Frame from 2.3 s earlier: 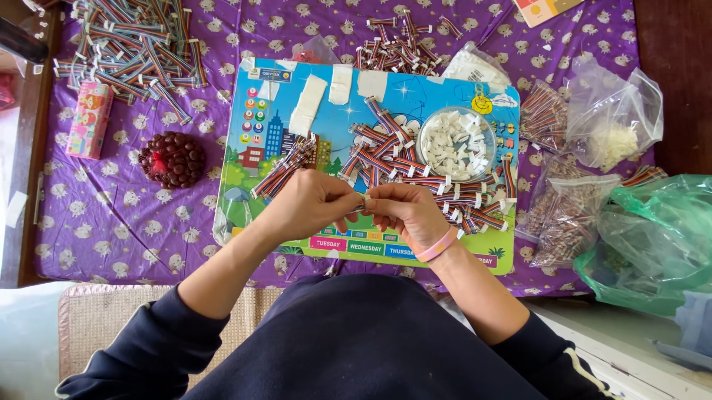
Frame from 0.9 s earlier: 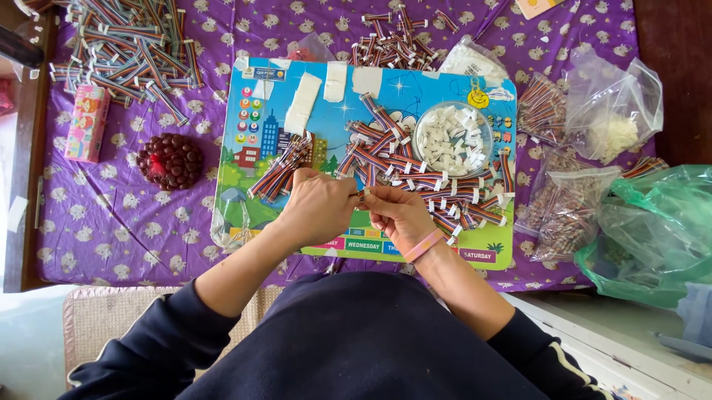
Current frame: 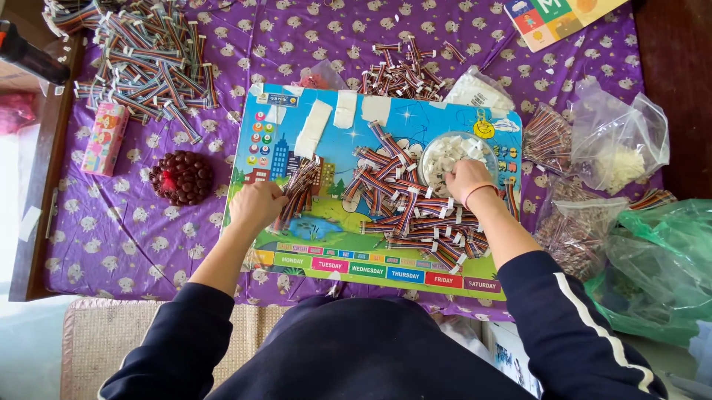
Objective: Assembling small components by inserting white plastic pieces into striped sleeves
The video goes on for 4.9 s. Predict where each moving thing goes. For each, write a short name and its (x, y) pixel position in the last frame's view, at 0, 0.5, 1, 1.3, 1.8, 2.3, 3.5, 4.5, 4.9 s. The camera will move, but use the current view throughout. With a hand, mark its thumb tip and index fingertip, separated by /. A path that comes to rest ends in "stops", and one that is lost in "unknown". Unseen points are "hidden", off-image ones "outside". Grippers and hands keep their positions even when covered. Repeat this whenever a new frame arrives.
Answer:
striped ribbon cable: hidden hidden hidden hidden (312, 219) (309, 216) (353, 198) (356, 237) (353, 243)
handful of white plastic connectors: hidden hidden hidden (459, 162) (471, 159) (476, 170) (385, 234) (407, 218) (398, 223)
left hand: (286, 202)/(281, 200) (289, 198)/(274, 188) (306, 225)/(277, 200) (302, 217)/(294, 211) (311, 223)/(294, 230) (319, 233)/(301, 239) (360, 213)/(354, 209) (369, 216)/(376, 224) (373, 221)/(379, 233)
right hand: (445, 177)/(452, 181) (441, 168)/(460, 144) (438, 169)/(454, 150) (444, 161)/(450, 152) (480, 134)/(476, 134) (484, 158)/(476, 144) (359, 224)/(360, 235) (377, 196)/(370, 205) (372, 199)/(369, 206)

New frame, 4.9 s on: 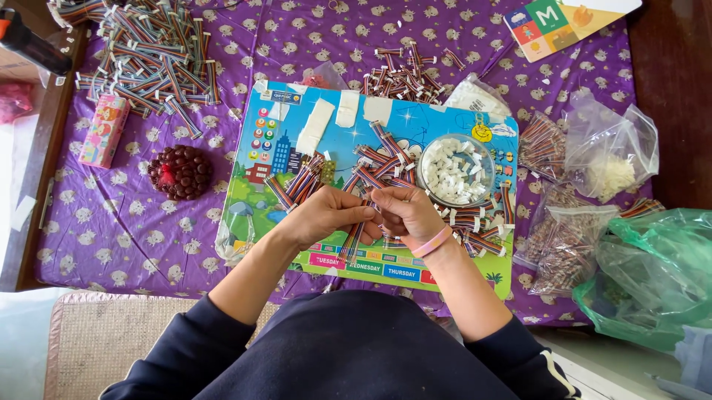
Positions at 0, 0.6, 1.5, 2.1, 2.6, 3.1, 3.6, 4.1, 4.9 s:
striped ribbon cable: (354, 233) (359, 208) (349, 224) (352, 219) (342, 225) (340, 228) (347, 225) (357, 218) (359, 215)
handful of white plastic connectors: (398, 216) (393, 214) (393, 229) (404, 224) (409, 226) (409, 228) (405, 223) (406, 221) (399, 223)
left hand: (375, 211)/(380, 224) (369, 199)/(372, 203) (371, 213)/(374, 219) (367, 220)/(370, 224) (362, 224)/(364, 227) (362, 224)/(365, 227) (363, 223)/(366, 231) (353, 216)/(362, 232) (355, 216)/(355, 232)
right hand: (373, 192)/(371, 199) (381, 179)/(369, 181) (372, 214)/(364, 203) (374, 215)/(369, 209) (380, 217)/(372, 206) (378, 219)/(371, 208) (368, 217)/(368, 209) (371, 214)/(371, 207) (363, 218)/(363, 212)

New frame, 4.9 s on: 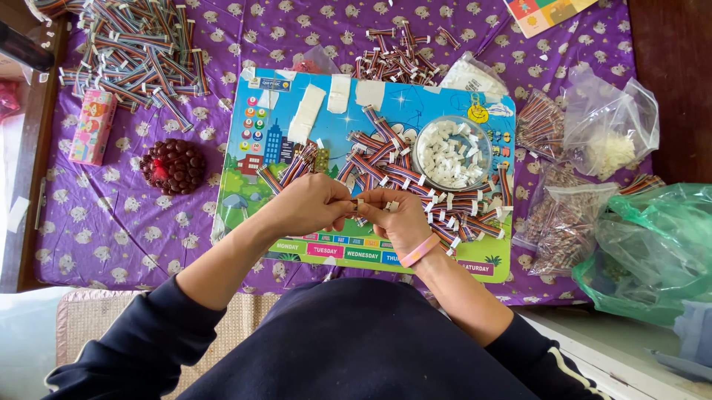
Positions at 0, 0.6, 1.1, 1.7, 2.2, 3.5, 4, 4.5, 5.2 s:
striped ribbon cable: (353, 204) (364, 192) hidden hidden hidden hidden hidden hidden hidden
striped ribbon cable: hidden hidden (314, 204) (343, 190) (349, 187) (347, 217) (347, 222) (338, 211) (340, 224)
handful of white plastic connectors: (394, 211) (400, 208) (434, 189) (367, 219) (375, 216) (396, 201) (390, 198) (389, 207) (396, 223)
left hand: (348, 206)/(349, 222) (362, 198)/(351, 201) (311, 205)/(299, 205) (336, 193)/(331, 196) (347, 194)/(341, 183) (360, 186)/(368, 191) (365, 201)/(370, 211) (354, 190)/(359, 194) (360, 217)/(368, 224)
right hand: (357, 207)/(357, 201) (368, 194)/(367, 190) (433, 152)/(414, 165) (336, 200)/(333, 207) (341, 205)/(354, 212) (363, 177)/(360, 186) (351, 183)/(347, 182) (375, 173)/(349, 173) (366, 209)/(358, 204)

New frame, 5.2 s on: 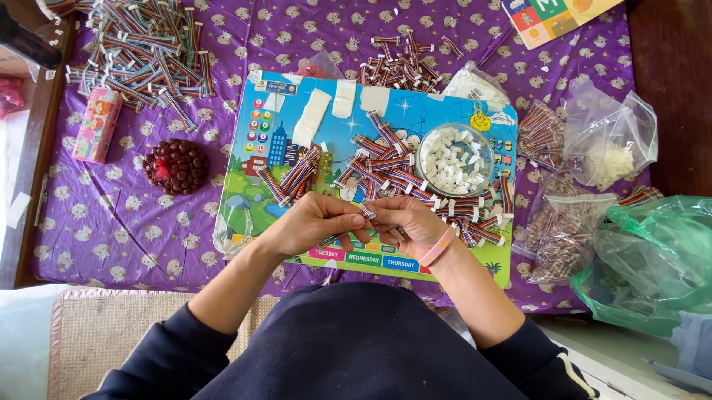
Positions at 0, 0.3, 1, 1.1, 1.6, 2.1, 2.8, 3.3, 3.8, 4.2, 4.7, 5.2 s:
striped ribbon cable: (343, 228) (332, 234) (333, 232) (331, 232) (340, 228) (354, 214) (360, 215) hidden hidden hidden hidden hidden
striped ribbon cable: (273, 184) (273, 184) (273, 184) (273, 184) (273, 184) (273, 184) (273, 184) (264, 181) (277, 196) (342, 175) (347, 182) (347, 223)
handful of white plastic connectors: (398, 228) (398, 231) (404, 233) (402, 233) (400, 226) (401, 222) (395, 222) (431, 198) (382, 216) (376, 220) (381, 220) (405, 211)
left hand: (364, 221)/(372, 228) (359, 229)/(366, 233) (354, 234)/(357, 238) (354, 231)/(358, 234) (357, 226)/(360, 236) (351, 215)/(359, 231) (356, 216)/(358, 234) (279, 185)/(266, 199) (294, 200)/(286, 207) (355, 219)/(351, 214) (365, 197)/(363, 211) (363, 192)/(373, 196)
right hand: (369, 213)/(361, 208) (377, 212)/(367, 208) (371, 221)/(364, 216) (370, 222)/(362, 218) (366, 222)/(365, 217) (364, 215)/(367, 211) (364, 218)/(365, 213) (412, 174)/(408, 174) (353, 196)/(349, 207) (350, 205)/(341, 204) (354, 213)/(350, 215) (378, 192)/(369, 196)

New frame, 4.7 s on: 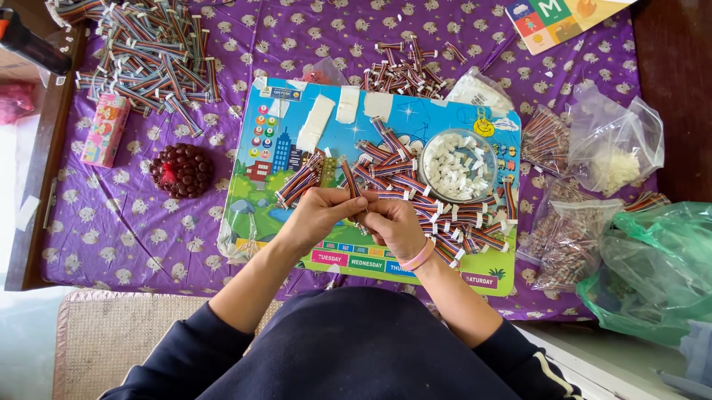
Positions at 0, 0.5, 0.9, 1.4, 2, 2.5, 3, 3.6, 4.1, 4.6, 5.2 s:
striped ribbon cable: (352, 187) (351, 228) (348, 230) (339, 221) (332, 236) (333, 234) (332, 233) (332, 237) (337, 234) (354, 222) (359, 219)
handful of white plastic connectors: (385, 224) (409, 215) (399, 205) (394, 220) (403, 234) (407, 236) (406, 236) (405, 240) (404, 239) (401, 228) (397, 229)
left hand: (369, 201)/(367, 215) (367, 197)/(377, 200) (373, 209)/(376, 218) (357, 204)/(363, 209) (360, 235)/(366, 239) (359, 235)/(359, 243) (357, 234)/(359, 242) (357, 237)/(360, 244) (357, 234)/(360, 239) (361, 224)/(366, 237) (355, 218)/(357, 240)
right hand: (358, 217)/(355, 220) (382, 197)/(373, 201) (361, 188)/(359, 190) (382, 206)/(366, 195) (381, 221)/(372, 216) (377, 231)/(370, 221) (377, 230)/(370, 217) (377, 233)/(369, 220) (373, 229)/(365, 221) (365, 225)/(365, 216) (363, 221)/(366, 214)

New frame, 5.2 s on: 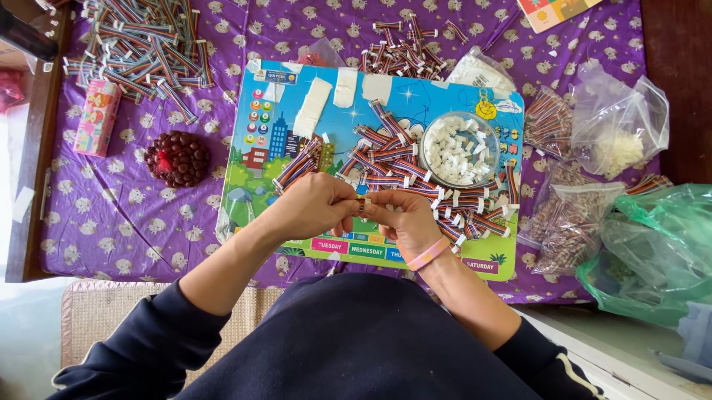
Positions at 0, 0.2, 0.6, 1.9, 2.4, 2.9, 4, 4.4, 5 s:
striped ribbon cable: hidden hidden hidden hidden (286, 176) (344, 172) (337, 211) (344, 227) (337, 226)
handful of white plastic connectors: (397, 216) (399, 215) (400, 214) (412, 198) (390, 209) (379, 211) (390, 208) (394, 216) (397, 217)
left hand: (354, 206)/(356, 228) (354, 207)/(360, 230) (355, 202)/(347, 216) (288, 190)/(280, 183) (282, 181)/(279, 186) (355, 190)/(361, 192) (360, 188)/(363, 197) (368, 213)/(373, 222) (367, 220)/(373, 226)
right hand: (363, 208)/(365, 201) (367, 210)/(366, 203) (364, 209)/(364, 200) (395, 172)/(390, 170) (368, 187)/(361, 188) (346, 205)/(347, 210) (386, 193)/(363, 183) (374, 203)/(364, 184) (374, 203)/(365, 195)

